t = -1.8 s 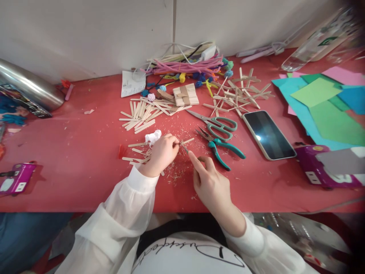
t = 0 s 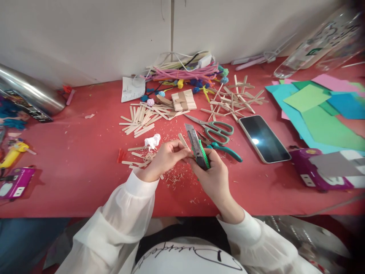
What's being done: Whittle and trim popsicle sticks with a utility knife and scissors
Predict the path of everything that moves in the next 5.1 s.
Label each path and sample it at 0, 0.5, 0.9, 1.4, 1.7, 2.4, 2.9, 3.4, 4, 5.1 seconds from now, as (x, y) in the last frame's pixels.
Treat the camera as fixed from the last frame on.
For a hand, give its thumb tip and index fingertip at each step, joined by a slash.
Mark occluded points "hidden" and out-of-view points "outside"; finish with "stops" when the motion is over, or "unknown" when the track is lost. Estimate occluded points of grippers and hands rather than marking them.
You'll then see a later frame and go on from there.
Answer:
green and black utility knife: (197, 148) (214, 148) (207, 153) (196, 161) (194, 163) (192, 163) (190, 161) (189, 161) stops
wooden popsicle stick: (185, 144) (192, 152) (184, 148) (183, 147) (182, 147) (183, 146) (184, 148) stops
left hand: (192, 150)/(189, 154) (189, 152)/(188, 151) (178, 148)/(177, 153) (175, 148)/(175, 151) (175, 148)/(176, 150) (176, 148)/(177, 150) (175, 148)/(177, 152) (175, 148)/(178, 153) (175, 148)/(177, 153) (174, 151)/(178, 155)
right hand: (191, 159)/(196, 157) (202, 155)/(208, 158) (204, 162)/(206, 150) (201, 170)/(197, 153) (198, 171)/(193, 155) (199, 174)/(193, 156) stops

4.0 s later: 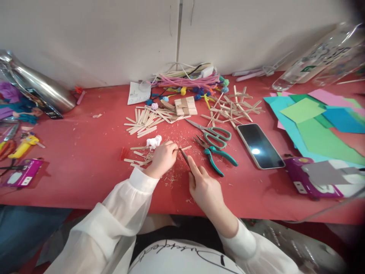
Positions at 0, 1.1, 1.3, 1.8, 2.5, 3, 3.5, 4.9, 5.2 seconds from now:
green and black utility knife: (187, 161) (186, 160) (187, 161) (184, 157) (195, 165) (192, 167) (191, 168) (186, 161) (187, 162)

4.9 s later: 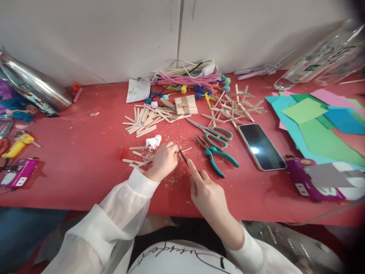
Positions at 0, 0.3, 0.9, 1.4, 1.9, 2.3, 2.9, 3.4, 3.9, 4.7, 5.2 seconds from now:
green and black utility knife: (186, 161) (187, 162) (185, 158) (205, 166) (207, 154) (198, 149) (198, 150) (197, 151) (196, 151) stops
wooden popsicle stick: (182, 151) (183, 151) (183, 150) (176, 138) (177, 125) (180, 125) (178, 126) (178, 126) (179, 127) (180, 128) (176, 128)
left hand: (173, 151)/(176, 156) (174, 151)/(176, 156) (174, 151)/(176, 156) (171, 143)/(173, 143) (176, 134)/(175, 132) (177, 134)/(177, 134) (173, 135)/(171, 135) (173, 134)/(168, 135) (173, 135)/(168, 136) (174, 135)/(169, 138) (171, 135)/(166, 137)
right hand: (195, 177)/(188, 159) (195, 177)/(189, 160) (193, 172)/(187, 157) (209, 177)/(207, 158) (206, 164)/(205, 148) (201, 157)/(195, 142) (201, 158)/(195, 142) (199, 158)/(194, 144) (200, 159)/(194, 144) (197, 157)/(194, 145) (198, 160)/(193, 146)

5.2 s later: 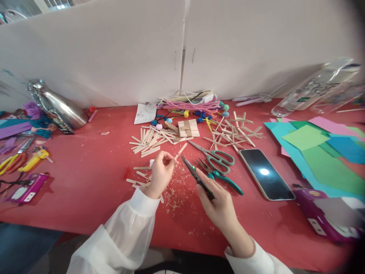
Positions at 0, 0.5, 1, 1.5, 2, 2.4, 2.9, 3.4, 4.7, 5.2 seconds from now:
green and black utility knife: (198, 178) (196, 178) (195, 174) (197, 177) (196, 176) (193, 173) (211, 166) (219, 166) (216, 165) (219, 166)
wooden popsicle stick: (180, 151) (182, 152) (181, 157) (181, 154) (183, 153) (182, 156) (188, 159) (198, 183) (198, 179) (199, 173)
left hand: (175, 158)/(171, 160) (175, 160)/(172, 161) (175, 162)/(172, 164) (174, 160)/(170, 162) (176, 160)/(172, 162) (176, 163)/(171, 163) (185, 164)/(181, 162) (196, 176)/(195, 179) (196, 180)/(192, 187) (191, 177)/(191, 180)
right hand: (201, 186)/(196, 170) (200, 186)/(194, 171) (208, 189)/(191, 173) (198, 185)/(193, 171) (197, 183)/(193, 170) (203, 188)/(193, 171) (206, 175)/(207, 173) (211, 172)/(212, 172) stops

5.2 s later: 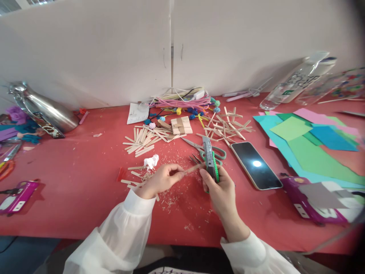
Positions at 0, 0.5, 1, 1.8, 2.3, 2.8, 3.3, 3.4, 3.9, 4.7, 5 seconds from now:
green and black utility knife: (210, 161) (193, 172) (192, 173) (192, 173) (190, 173) (201, 163) (197, 165) (200, 165) (213, 159) (193, 169) (188, 171)
wooden popsicle stick: (192, 169) (173, 152) (174, 152) (174, 153) (171, 146) (187, 167) (178, 163) (175, 157) (193, 175) (174, 149) (173, 149)
left hand: (184, 173)/(185, 177) (170, 159)/(170, 163) (169, 159)/(171, 162) (168, 160)/(170, 163) (168, 155)/(168, 159) (178, 165)/(182, 165) (186, 167)/(189, 172) (181, 163)/(184, 172) (189, 177)/(190, 178) (171, 156)/(172, 159) (173, 158)/(172, 159)
right hand: (202, 170)/(203, 169) (193, 179)/(190, 170) (193, 179)/(190, 170) (193, 179)/(190, 169) (191, 178)/(189, 177) (198, 167)/(200, 170) (191, 176)/(196, 170) (192, 176)/(197, 171) (204, 169)/(208, 170) (191, 180)/(192, 170) (188, 180)/(186, 170)

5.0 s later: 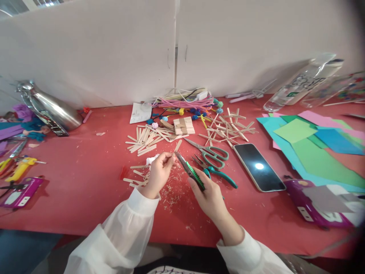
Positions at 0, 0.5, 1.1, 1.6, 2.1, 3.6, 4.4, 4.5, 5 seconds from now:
left hand: (175, 157)/(175, 159) (174, 158)/(173, 162) (174, 157)/(172, 162) (172, 160)/(173, 165) (172, 159)/(172, 164) (172, 159)/(172, 163) (171, 161)/(172, 166) stops
right hand: (190, 180)/(188, 170) (190, 179)/(187, 172) (190, 177)/(187, 174) (189, 180)/(188, 178) (191, 178)/(190, 175) (190, 176)/(190, 181) (190, 181)/(189, 179) (191, 181)/(189, 176) (190, 179)/(189, 182)

